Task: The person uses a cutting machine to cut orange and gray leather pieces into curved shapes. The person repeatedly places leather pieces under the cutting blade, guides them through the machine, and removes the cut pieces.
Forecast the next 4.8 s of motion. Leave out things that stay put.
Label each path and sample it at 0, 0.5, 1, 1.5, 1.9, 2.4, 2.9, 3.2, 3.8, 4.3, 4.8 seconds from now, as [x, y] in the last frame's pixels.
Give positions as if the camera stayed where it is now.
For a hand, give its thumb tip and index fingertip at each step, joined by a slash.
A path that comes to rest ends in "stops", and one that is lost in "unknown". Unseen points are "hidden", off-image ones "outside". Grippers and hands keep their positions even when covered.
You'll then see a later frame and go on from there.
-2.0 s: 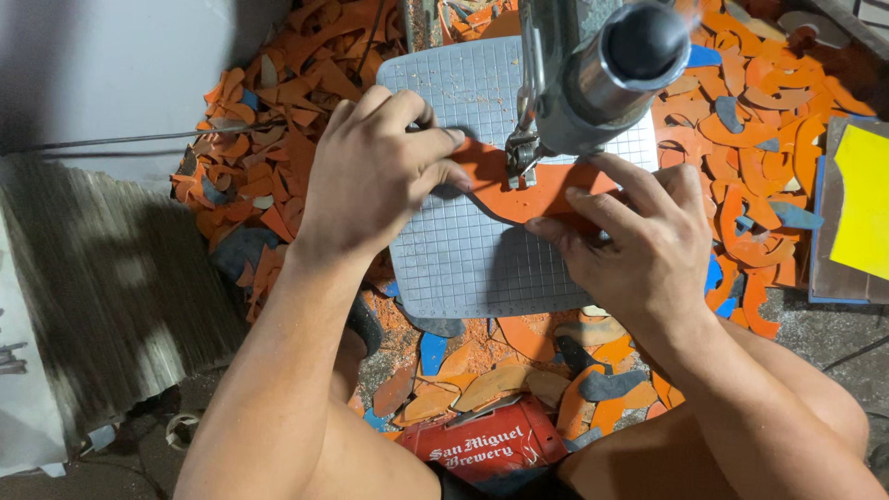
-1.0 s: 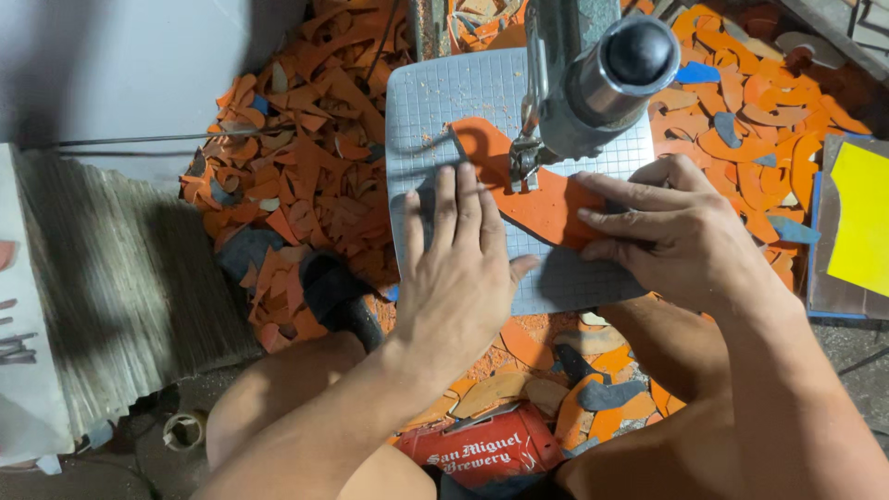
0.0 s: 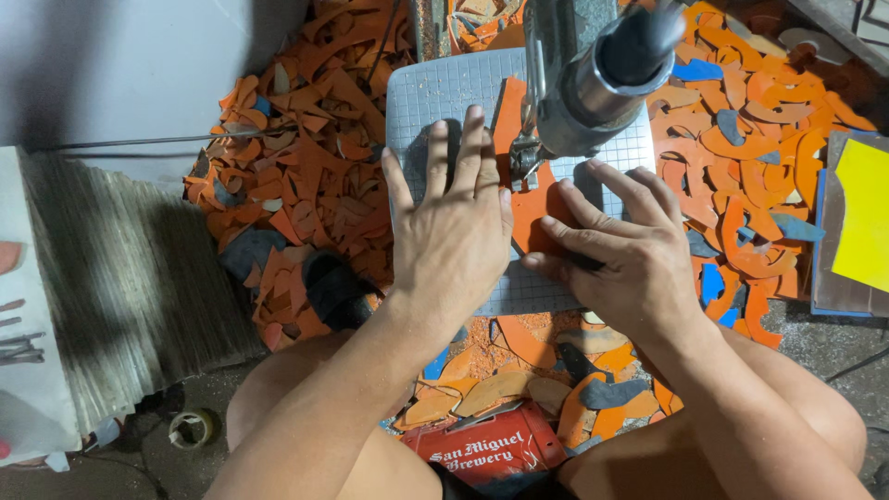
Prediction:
curved orange leather piece: [528, 203] [525, 201] [524, 197] [522, 193] [517, 193] [513, 177] [508, 149] [508, 138] [510, 128] [511, 123] [512, 115]
left hand: [497, 192]/[476, 135] [499, 176]/[495, 114] [497, 158]/[499, 89] [513, 198]/[478, 154] [532, 234]/[487, 183] [524, 228]/[491, 181] [515, 213]/[489, 160] [510, 206]/[489, 155] [505, 191]/[491, 155] [504, 181]/[487, 135] [501, 172]/[497, 132]
right hand: [542, 264]/[552, 221] [515, 254]/[540, 216] [496, 238]/[528, 200] [575, 235]/[570, 176] [552, 226]/[543, 175] [543, 221]/[543, 171] [534, 217]/[542, 165] [533, 208]/[545, 161] [557, 197]/[556, 155] [557, 194]/[558, 154] [556, 187]/[560, 155]

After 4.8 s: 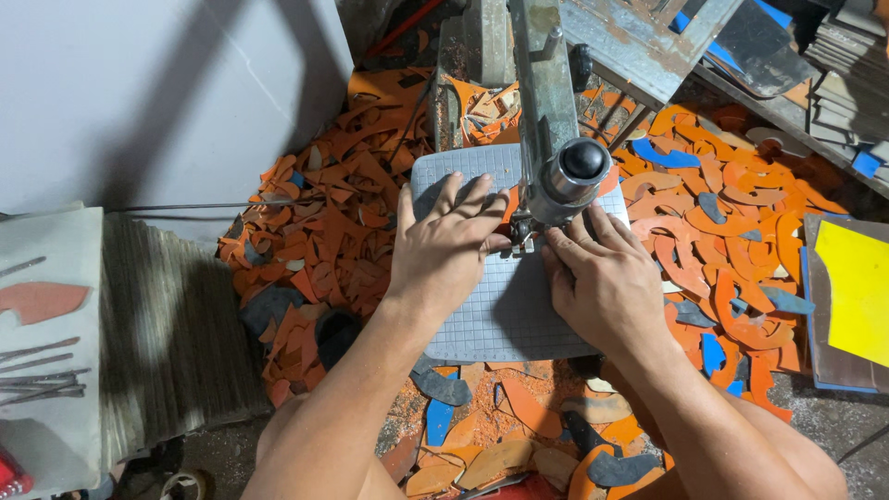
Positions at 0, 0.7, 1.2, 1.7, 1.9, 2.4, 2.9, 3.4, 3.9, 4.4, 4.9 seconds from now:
curved orange leather piece: [513, 194] [518, 156] hidden hidden hidden hidden hidden hidden hidden hidden hidden
curved orange leather piece: hidden hidden hidden [497, 439] [486, 461] [539, 311] [542, 285] [541, 273] [537, 272] [528, 273] [524, 272]
left hand: [504, 239]/[500, 207] [476, 200]/[465, 178] [442, 217]/[434, 209] [424, 228]/[413, 216] [432, 239]/[424, 226] [493, 343]/[492, 311] [503, 330]/[493, 301] [500, 315]/[493, 285] [492, 301]/[486, 276] [478, 283]/[472, 263] [466, 260]/[457, 234]
right hand: [550, 253]/[553, 227] [625, 196]/[626, 166] [594, 309]/[618, 303] [462, 400]/[485, 398] [485, 450]/[478, 427] [591, 297]/[571, 280] [601, 295]/[583, 264] [580, 285]/[578, 248] [574, 282]/[578, 251] [566, 291]/[573, 267] [543, 296]/[563, 274]

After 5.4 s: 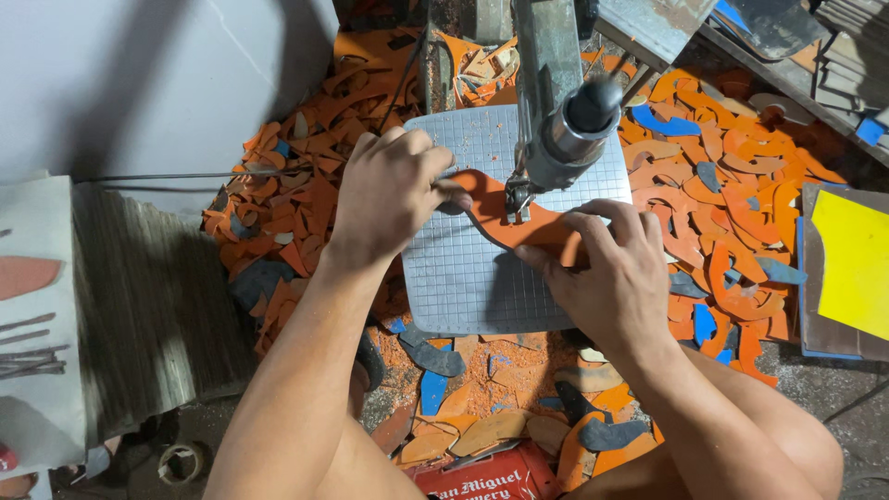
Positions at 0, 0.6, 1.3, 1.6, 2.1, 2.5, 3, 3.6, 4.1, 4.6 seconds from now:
curved orange leather piece: [520, 229] [522, 233] [520, 230] [518, 229] [512, 226] [509, 222] [513, 222] [504, 189] [505, 176] [506, 171]
left hand: [472, 197]/[440, 170] [543, 276]/[477, 220] [503, 238]/[471, 187] [491, 223]/[474, 173] [491, 207]/[492, 156] [488, 196]/[491, 143] [534, 264]/[487, 213] [517, 255]/[487, 199] [511, 242]/[489, 193] [504, 231]/[487, 194]
right hand: [526, 256]/[567, 223] [584, 276]/[575, 251] [554, 287]/[552, 257] [519, 283]/[539, 255] [506, 275]/[526, 249] [504, 269]/[519, 240] [568, 265]/[546, 211] [545, 254]/[542, 210] [540, 248]/[539, 203] [538, 246]/[539, 201]

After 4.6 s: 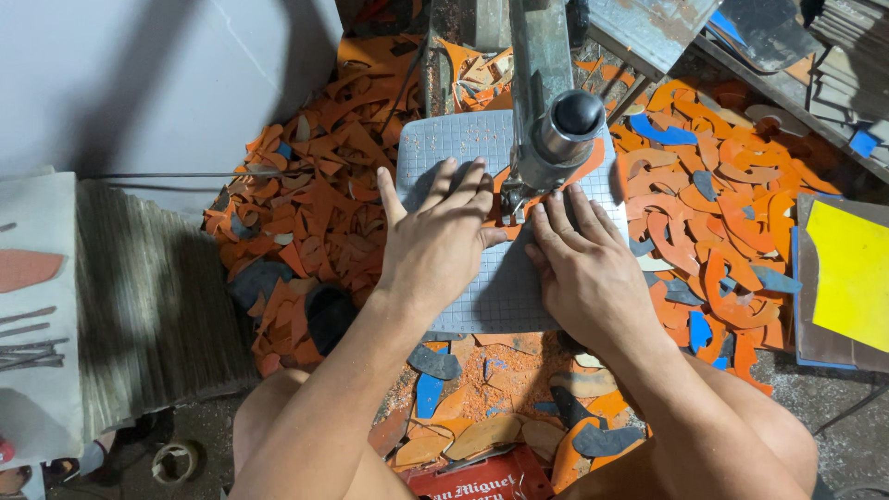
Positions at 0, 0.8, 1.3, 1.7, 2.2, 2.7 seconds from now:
curved orange leather piece: [506, 175] [507, 173] [507, 167] [507, 165] [511, 140] [664, 87]
left hand: [503, 234]/[487, 197] [502, 218]/[485, 179] [497, 209]/[493, 187] [495, 205]/[496, 201] [469, 171]/[487, 153] [432, 155]/[420, 130]
right hand: [536, 249]/[538, 205] [540, 241]/[542, 197] [540, 236]/[542, 193] [540, 235]/[545, 196] [591, 187]/[575, 153] [702, 126]/[716, 105]

